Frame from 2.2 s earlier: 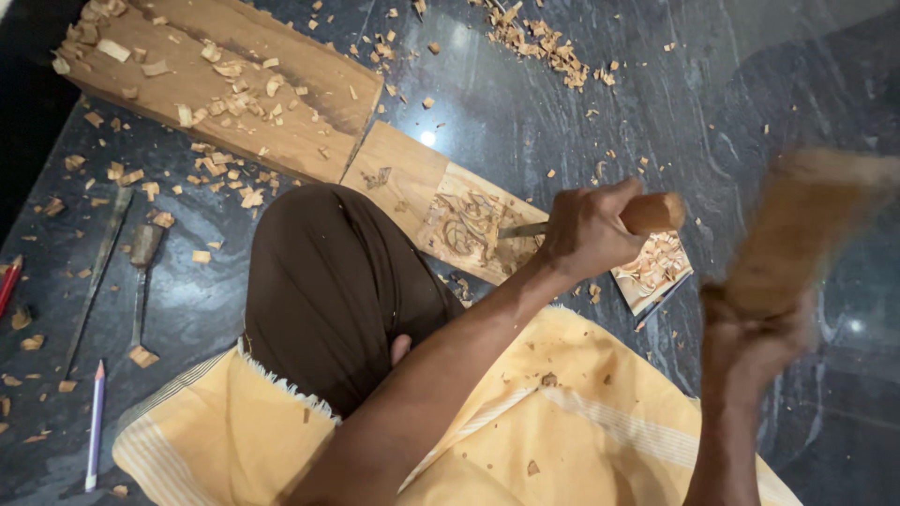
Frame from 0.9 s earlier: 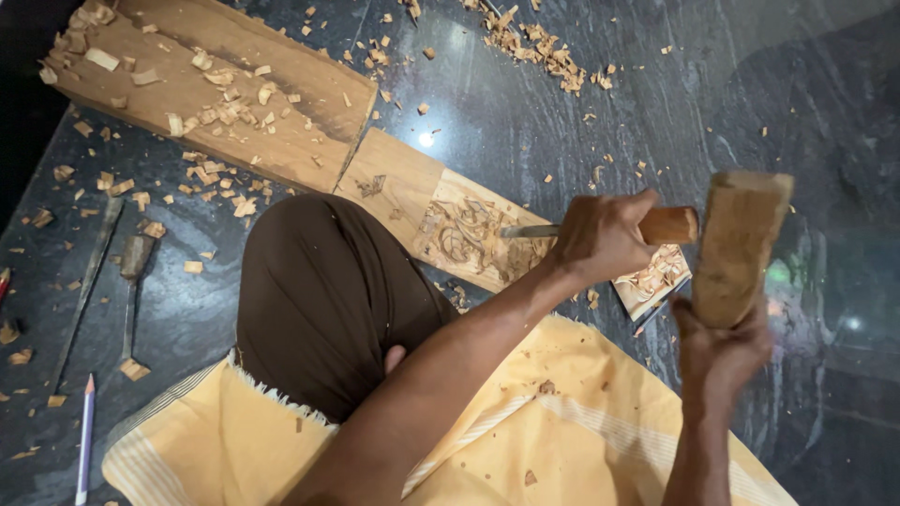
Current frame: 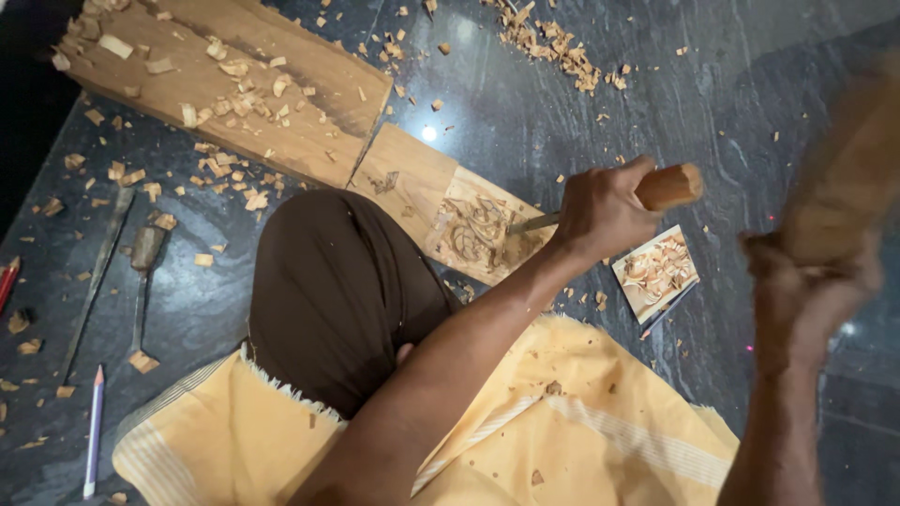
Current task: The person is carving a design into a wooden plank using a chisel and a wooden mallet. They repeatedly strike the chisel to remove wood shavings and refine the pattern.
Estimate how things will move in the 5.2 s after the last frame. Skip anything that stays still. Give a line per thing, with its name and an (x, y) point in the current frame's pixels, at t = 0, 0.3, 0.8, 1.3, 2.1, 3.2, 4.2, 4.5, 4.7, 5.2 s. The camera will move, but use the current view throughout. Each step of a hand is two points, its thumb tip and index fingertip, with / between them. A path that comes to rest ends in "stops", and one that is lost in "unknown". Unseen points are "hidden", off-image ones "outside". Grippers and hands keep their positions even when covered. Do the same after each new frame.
wooden-handled chisel: (607, 204) (593, 206) (612, 234) (606, 227) (600, 220) (604, 268) (601, 289) (598, 295) (600, 294) (623, 304)
wooden mallet: (841, 176) (740, 220) (809, 332) (748, 249) (752, 208) (825, 349) (803, 408) (754, 381) (780, 390) (813, 410)
left hand: (656, 206)/(649, 184) (647, 199)/(639, 179) (664, 243)/(654, 223) (664, 230)/(659, 205) (677, 212)/(654, 200) (678, 282)/(650, 262) (653, 312)/(645, 292) (633, 318)/(644, 299) (634, 315)/(646, 296) (671, 335)/(677, 297)
right hand: (753, 247)/(791, 236) (720, 267)/(762, 247) (706, 355)/(745, 356) (730, 296)/(776, 286) (726, 272)/(762, 254) (701, 365)/(762, 359) (696, 410)/(737, 419) (671, 394)/(708, 408) (659, 387)/(700, 397) (689, 400)/(736, 412)

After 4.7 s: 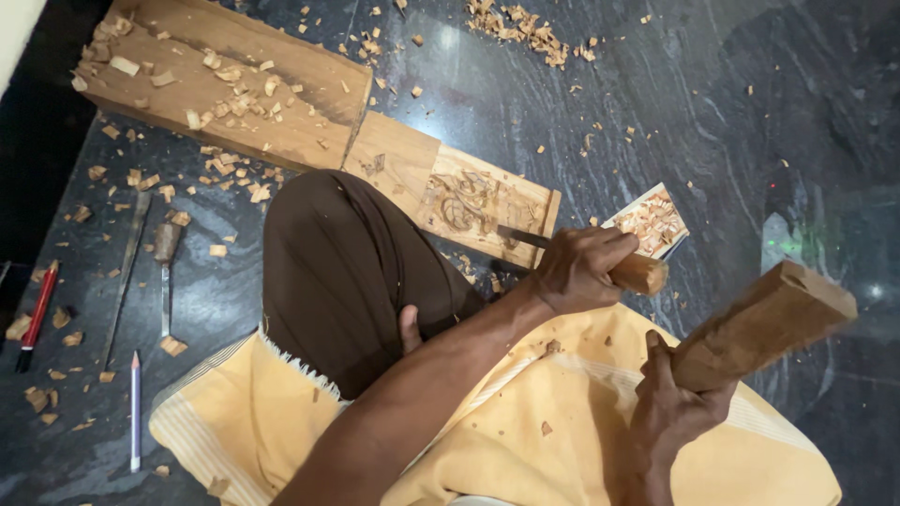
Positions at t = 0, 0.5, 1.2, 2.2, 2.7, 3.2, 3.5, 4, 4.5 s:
wooden-handled chisel: (584, 256) (604, 261) (590, 262) stops
wooden mallet: (755, 330) (786, 345) (771, 352) (732, 336) (690, 318) (722, 325) (693, 312) (697, 310) (735, 326)
left hand: (617, 273)/(625, 254) (649, 285)/(650, 248) (644, 280)/(636, 263) (636, 290)/(640, 275) (626, 282)/(637, 269) (633, 280)/(641, 268) stops
right hand: (646, 340)/(684, 346) (674, 348)/(718, 355) (674, 358)/(713, 367) (634, 345)/(665, 351) (625, 344)/(652, 349) (626, 337)/(647, 344) (627, 337)/(652, 342) (627, 336)/(653, 339) (637, 336)/(665, 340)

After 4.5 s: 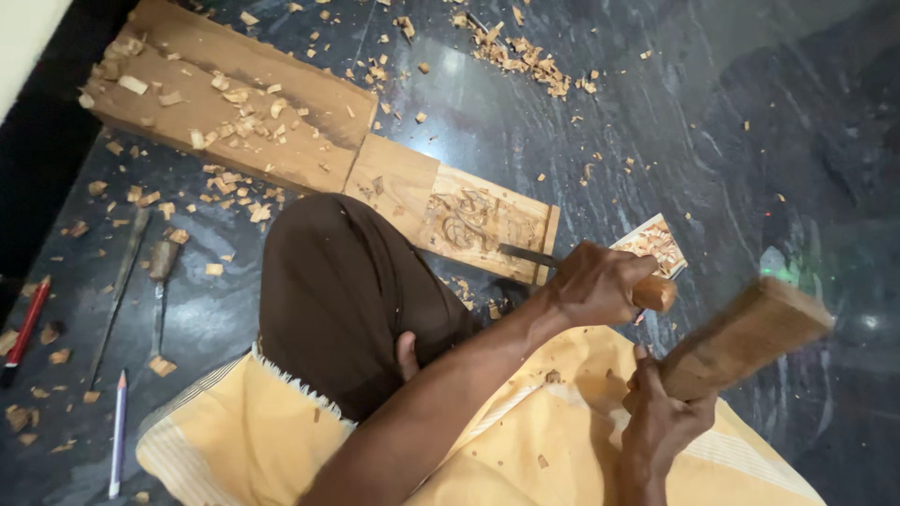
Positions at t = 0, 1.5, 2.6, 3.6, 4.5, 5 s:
wooden-handled chisel: (591, 274) (597, 282) (591, 283) (585, 282) (587, 277) (382, 344)
wooden mallet: (737, 342) (764, 351) (762, 370) (718, 356) (732, 352) (730, 360)
left hand: (635, 293)/(643, 277) (640, 308)/(628, 295) (625, 312)/(630, 299) (617, 308)/(632, 298) (620, 302)/(629, 294) (450, 429)/(456, 399)
right hand: (639, 351)/(668, 356) (669, 364)/(707, 367) (662, 375)/(694, 386) (624, 366)/(651, 366) (641, 360)/(669, 365) (654, 374)/(673, 385)

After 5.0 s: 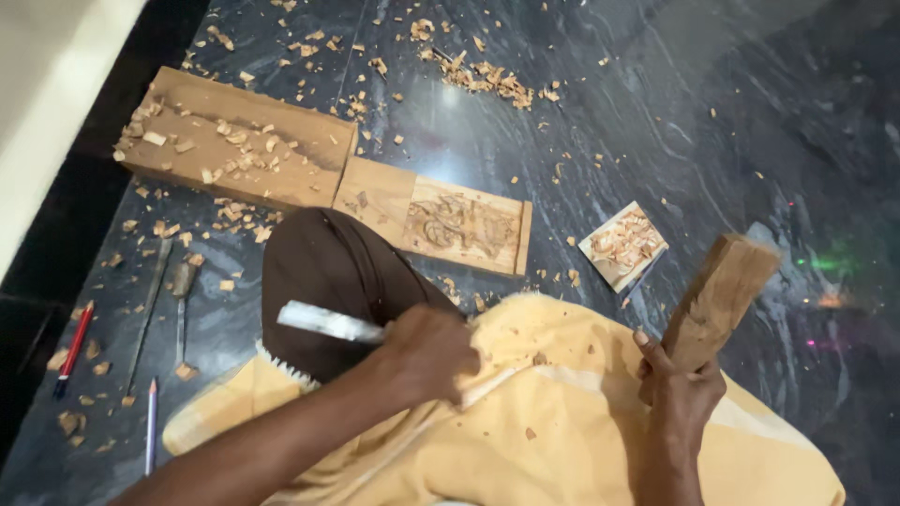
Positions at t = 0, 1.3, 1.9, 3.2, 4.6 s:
wooden-handled chisel: (382, 336) (175, 282) (328, 267) (362, 239) (468, 145)
wooden mallet: (710, 309) (630, 309) (606, 346) (601, 288) (706, 270)
left hand: (452, 406)/(457, 380) (230, 313)/(208, 283) (386, 300)/(389, 274) (429, 264)/(428, 263) (499, 117)/(487, 111)
right hand: (642, 335)/(663, 344) (614, 364)/(631, 344) (619, 404)/(633, 369) (599, 348)/(613, 324) (658, 297)/(669, 301)

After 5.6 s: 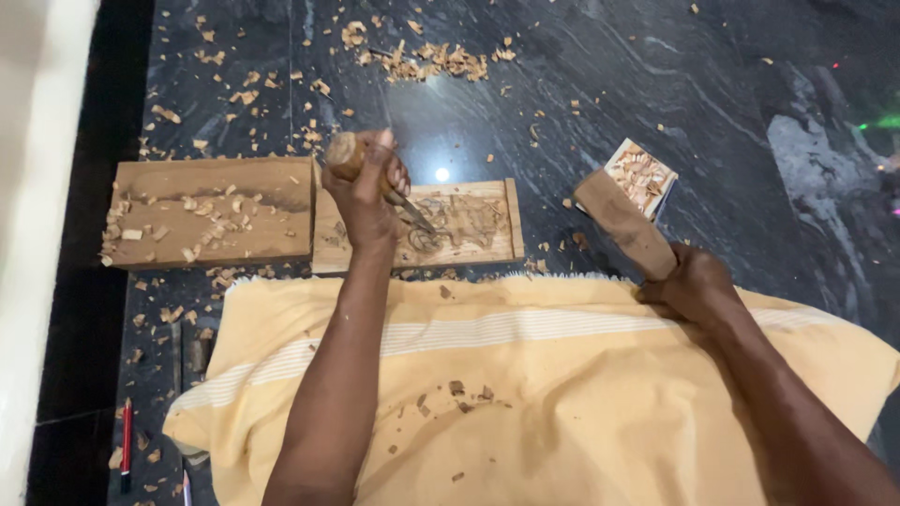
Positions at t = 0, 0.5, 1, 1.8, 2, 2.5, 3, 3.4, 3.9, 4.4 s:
wooden-handled chisel: (377, 183) (400, 181) (406, 179) (412, 185) (408, 185) (415, 192) (425, 179) (443, 208) (404, 178) (413, 183)
wooden mallet: (629, 228) (637, 199) (736, 203) (436, 67) (601, 69) (437, 142) (612, 78) (490, 160) (698, 186) (843, 135)
left hand: (385, 136)/(383, 140) (417, 141)/(410, 137) (424, 141)/(417, 137) (438, 173)/(435, 161) (426, 153)/(425, 149) (451, 171)/(444, 176) (458, 164)/(459, 163) (476, 190)/(474, 184) (417, 149)/(411, 137) (427, 155)/(424, 148)
right hand: (635, 290)/(649, 258) (637, 266)/(655, 230) (657, 254)/(686, 255) (522, 123)/(535, 86) (596, 111)/(637, 47) (535, 141)/(541, 128) (614, 124)/(675, 51) (572, 192)/(578, 167) (631, 243)/(678, 215) (698, 172)/(743, 180)

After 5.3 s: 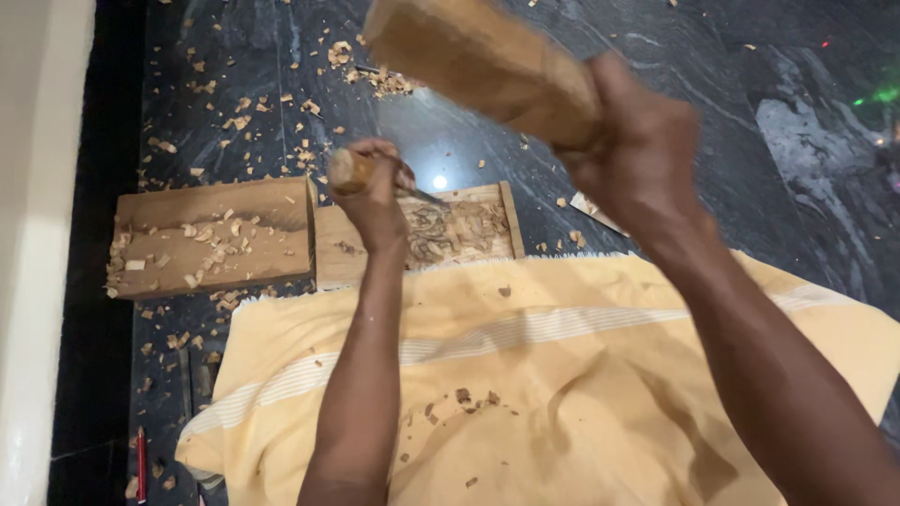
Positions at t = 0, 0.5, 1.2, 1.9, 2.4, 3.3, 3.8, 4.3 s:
wooden-handled chisel: (381, 181) (401, 183) (391, 178) (413, 161) (406, 146) (499, 155) (431, 130) (455, 143)
wooden mallet: (489, 73) (731, 25) (623, 44) (411, 68) (661, 168) (728, 192) (732, 199) (743, 200)
left hand: (391, 156)/(384, 149) (418, 156)/(415, 152) (400, 136)/(395, 141) (440, 137)/(431, 136) (446, 112)/(416, 91) (550, 126)/(522, 87) (456, 93)/(456, 97) (488, 113)/(487, 113)
right hand: (550, 130)/(575, 88) (657, 65)/(695, 32) (603, 79)/outside (515, 106)/(517, 75) (622, 246)/(652, 232) (677, 231)/(688, 236) (682, 234)/(689, 240) (684, 238)/(691, 241)

